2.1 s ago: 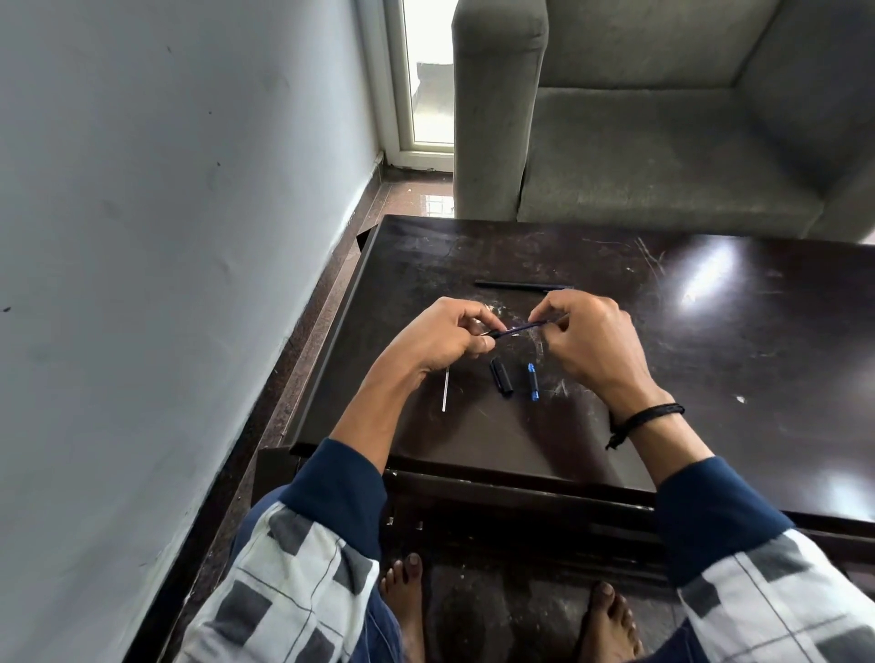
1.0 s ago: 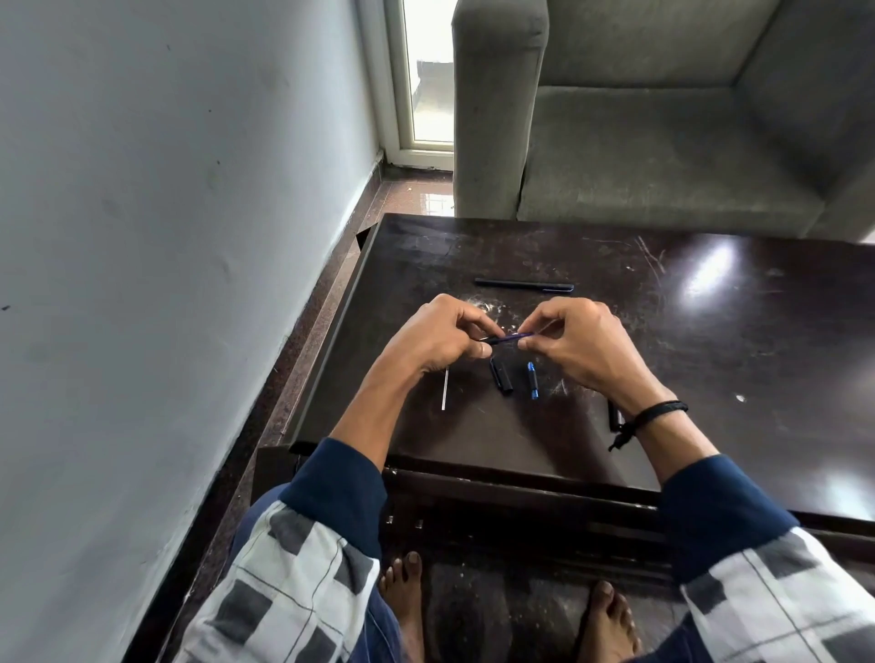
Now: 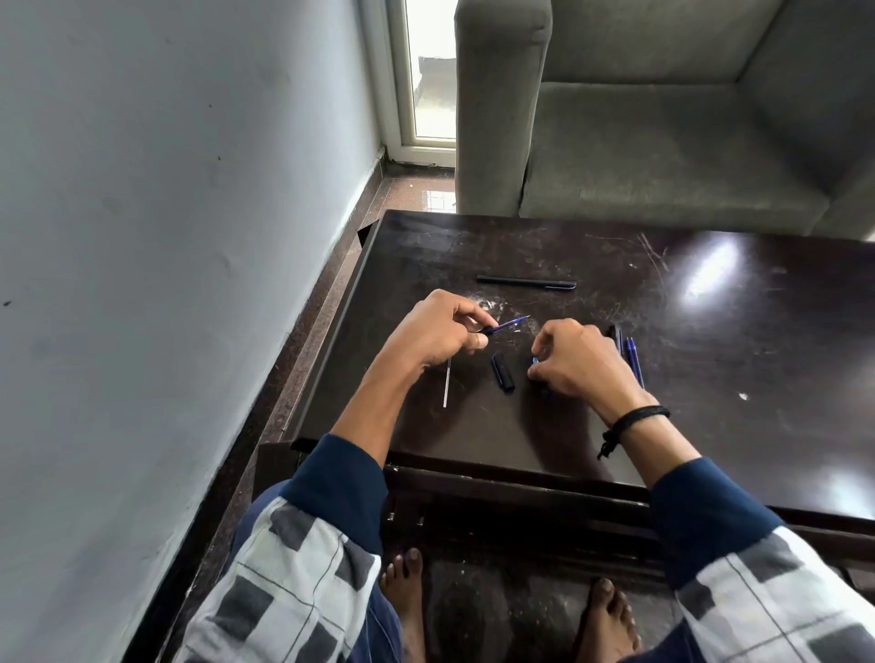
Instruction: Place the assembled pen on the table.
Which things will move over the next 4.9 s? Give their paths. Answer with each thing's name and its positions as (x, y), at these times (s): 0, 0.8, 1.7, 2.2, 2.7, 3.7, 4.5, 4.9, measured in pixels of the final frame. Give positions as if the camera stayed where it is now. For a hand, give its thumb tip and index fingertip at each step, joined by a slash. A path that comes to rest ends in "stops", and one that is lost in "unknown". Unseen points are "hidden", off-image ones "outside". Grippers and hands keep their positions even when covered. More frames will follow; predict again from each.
blue and black pen tip section: (535, 364) (533, 319) (518, 329) (515, 332) stops
right hand: (533, 372)/(535, 357) (545, 310)/(554, 304) (526, 332)/(532, 321) (524, 328)/(531, 325) (522, 318)/(529, 328) (517, 332)/(527, 325) (515, 321)/(524, 330) (516, 324)/(526, 332)

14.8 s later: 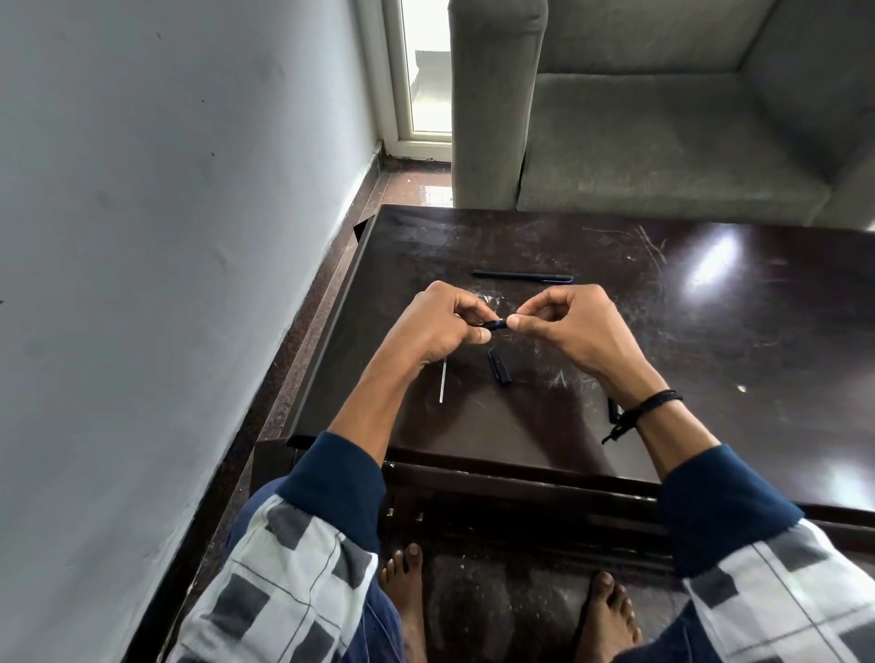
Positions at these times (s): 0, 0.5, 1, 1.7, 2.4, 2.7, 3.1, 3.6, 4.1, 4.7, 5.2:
black pen with blue tip: (484, 325) (483, 325) (484, 325) (486, 324) (486, 323) (486, 323) (487, 324) (490, 319) (468, 303) (475, 309) (480, 312)
blue and black pen tip section: (503, 324) (504, 323) (506, 322) (509, 320) (502, 321) (508, 320) (509, 321) (516, 318) (495, 290) (504, 298) (509, 304)
black pen cap: (498, 366) (498, 366) (498, 366) (498, 366) (498, 366) (498, 366) (498, 366) (498, 366) (498, 366) (516, 356) (551, 296)
left hand: (485, 340)/(496, 322) (487, 339)/(496, 322) (488, 338)/(499, 319) (488, 339)/(495, 319) (487, 338)/(497, 318) (489, 337)/(499, 318) (491, 338)/(501, 317) (499, 334)/(504, 309) (477, 319)/(474, 298) (478, 323)/(480, 303) (480, 325)/(484, 307)
right hand: (506, 318)/(521, 323) (508, 322)/(521, 324) (509, 320)/(521, 322) (513, 305)/(525, 331) (504, 310)/(518, 320) (508, 300)/(524, 336) (513, 306)/(524, 326) (519, 299)/(533, 331) (492, 352)/(508, 338) (517, 369)/(511, 350) (548, 300)/(559, 287)

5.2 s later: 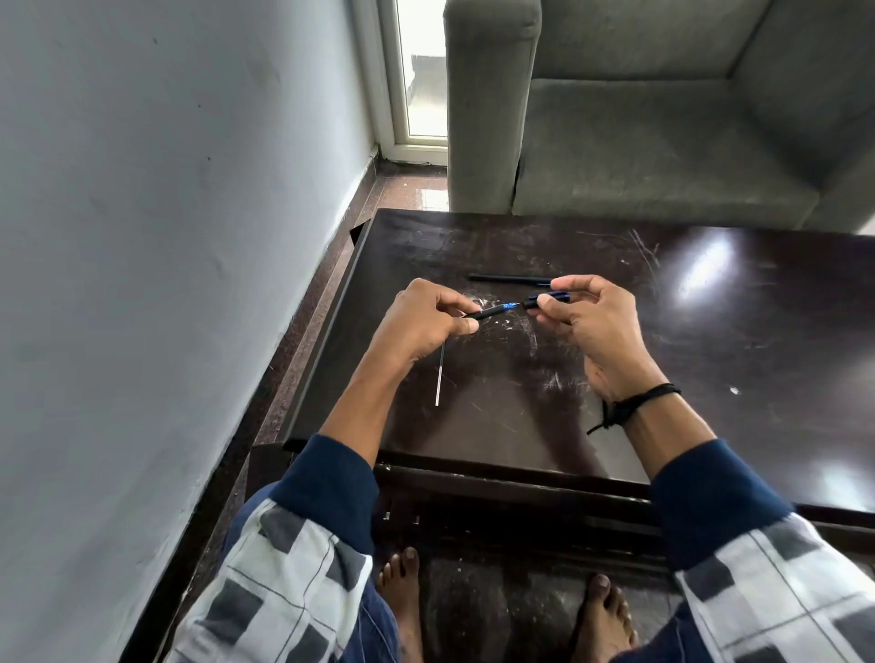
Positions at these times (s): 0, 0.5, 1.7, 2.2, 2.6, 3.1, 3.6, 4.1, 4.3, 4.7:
black pen with blue tip: (476, 316) (495, 320) (511, 318) (515, 299) (517, 286) (519, 286) (517, 281) stops
black pen cap: (545, 299) (533, 306) (527, 312) (548, 298) (551, 288) (547, 287) (545, 281) (547, 281) (545, 277) (544, 274)
left hand: (475, 329)/(480, 310) (493, 330)/(496, 322) (513, 320)/(505, 329) (476, 306)/(476, 297) (460, 282)/(464, 269) (466, 284)/(475, 281) (462, 281)/(475, 279) (472, 284)/(476, 279) (472, 278)/(476, 275) (468, 275)/(472, 275)
right hand: (542, 304)/(553, 290) (528, 307)/(551, 292) (528, 305)/(553, 300) (561, 289)/(578, 290) (558, 293)/(566, 288) (566, 286)/(566, 294) (555, 280)/(556, 284) (556, 293)/(553, 289) (549, 294)/(549, 281) (555, 296)/(550, 275)

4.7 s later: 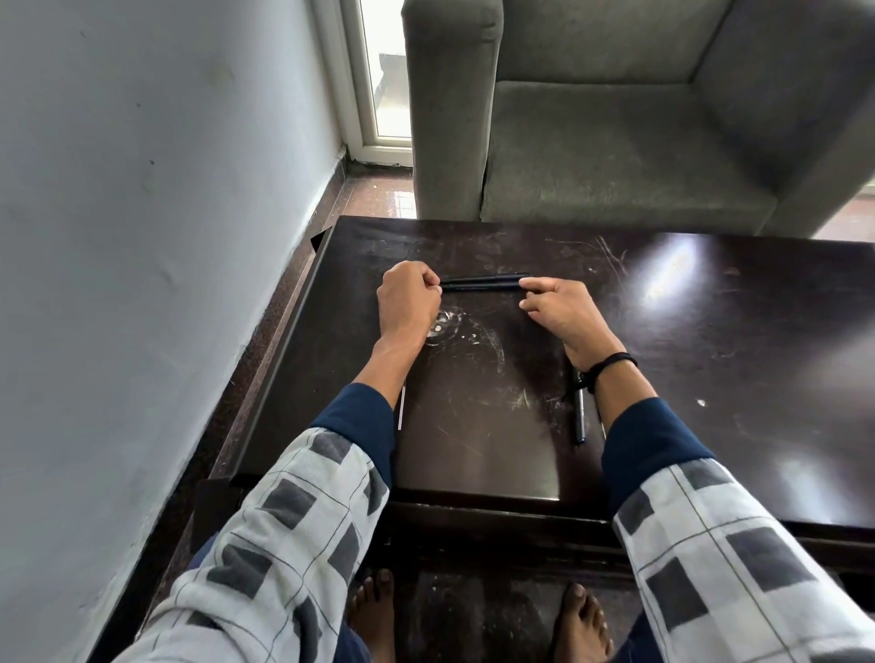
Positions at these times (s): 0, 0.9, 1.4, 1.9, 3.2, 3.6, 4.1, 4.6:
black pen with blue tip: (578, 407) (568, 388) (510, 370) (487, 339) (474, 336) (533, 357) (515, 351) (501, 344)
black pen cap: hidden (548, 353) (472, 352) (462, 329) (442, 321) (446, 358) (467, 377) (467, 377)
left hand: (432, 287)/(437, 287) (451, 346)/(452, 334) (474, 357)/(478, 347) (470, 335)/(473, 327) (442, 320)/(449, 313) (449, 347)/(436, 307) (486, 339)/(469, 342) (509, 363)/(499, 370)
right hand: (522, 307)/(517, 285) (564, 385)/(553, 368) (496, 376)/(502, 362) (487, 338)/(495, 354) (474, 336)/(481, 357) (514, 327)/(504, 334) (515, 320)/(513, 326) (520, 303)/(514, 319)

